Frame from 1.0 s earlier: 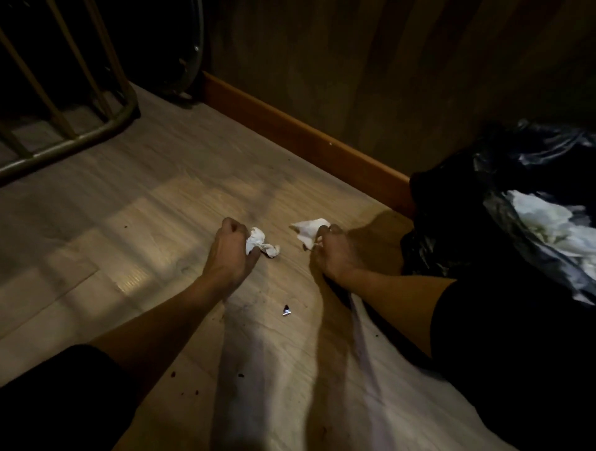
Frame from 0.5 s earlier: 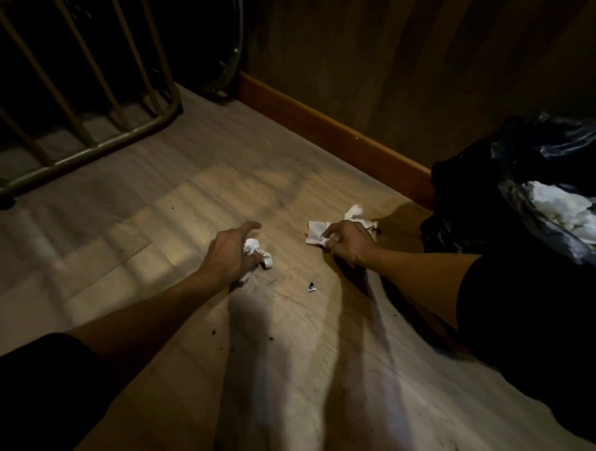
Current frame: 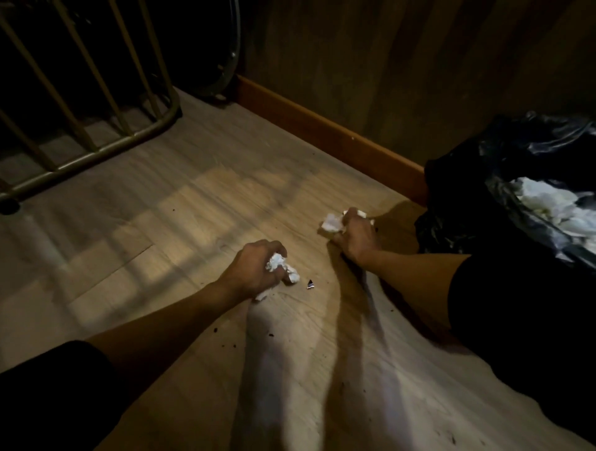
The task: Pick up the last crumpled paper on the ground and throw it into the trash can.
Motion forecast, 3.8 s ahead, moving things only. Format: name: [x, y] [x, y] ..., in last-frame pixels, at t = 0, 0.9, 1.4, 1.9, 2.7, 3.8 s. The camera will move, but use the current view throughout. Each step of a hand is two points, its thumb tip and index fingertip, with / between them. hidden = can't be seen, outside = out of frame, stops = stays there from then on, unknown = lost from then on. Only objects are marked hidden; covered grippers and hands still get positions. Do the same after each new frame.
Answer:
twisted crumpled white tissue: [278, 267] [276, 274] [304, 294] [319, 295] [365, 198] outside
crumpled white tissue: [332, 223] [365, 222] [369, 309] [391, 343] [506, 164] hidden
left hand: [285, 270]/[284, 254] [278, 275]/[277, 262] [305, 296]/[307, 272] [316, 297]/[305, 283] [372, 201]/[346, 191] outside
right hand: [334, 234]/[344, 223] [367, 236]/[370, 223] [380, 328]/[383, 320] [406, 361]/[407, 348] [512, 183]/[512, 173] outside

